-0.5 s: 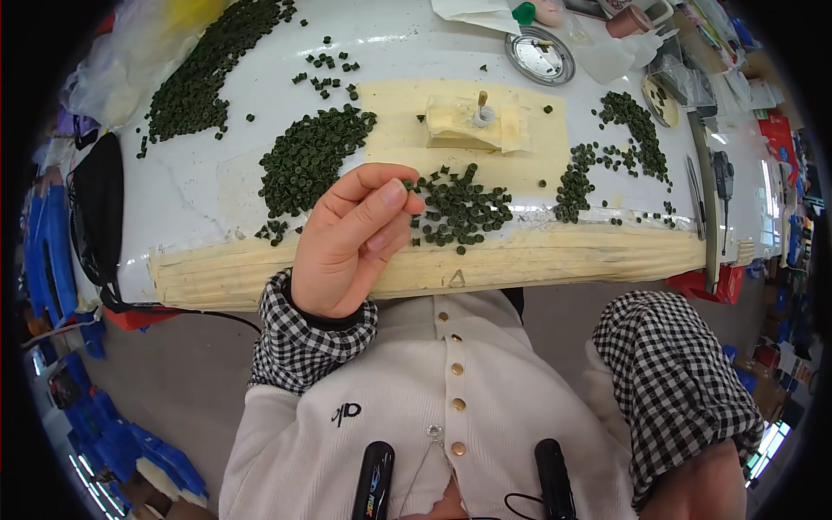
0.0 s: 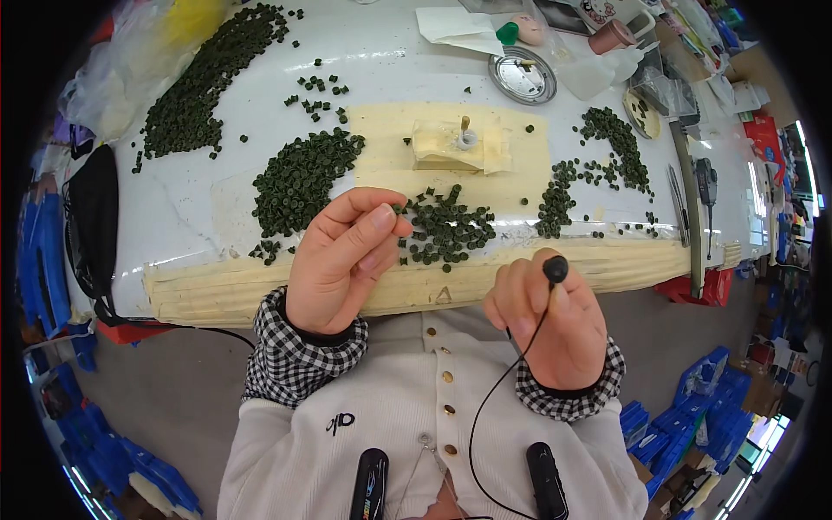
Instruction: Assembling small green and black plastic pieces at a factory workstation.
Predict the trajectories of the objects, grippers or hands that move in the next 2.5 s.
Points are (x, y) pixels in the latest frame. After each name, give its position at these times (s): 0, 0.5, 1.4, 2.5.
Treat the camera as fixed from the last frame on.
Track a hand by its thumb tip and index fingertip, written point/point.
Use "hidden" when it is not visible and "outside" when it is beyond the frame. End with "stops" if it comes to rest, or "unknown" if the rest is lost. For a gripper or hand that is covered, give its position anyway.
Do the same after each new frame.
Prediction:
black wired earbud: (555, 269) (501, 240) (482, 230) (457, 256)
left hand: (374, 213)/(394, 198) (376, 212)/(395, 197) (391, 222)/(407, 229) (432, 270)/(435, 271)
right hand: (557, 284)/(542, 305) (508, 258)/(496, 276) (499, 243)/(490, 281) (468, 275)/(474, 295)

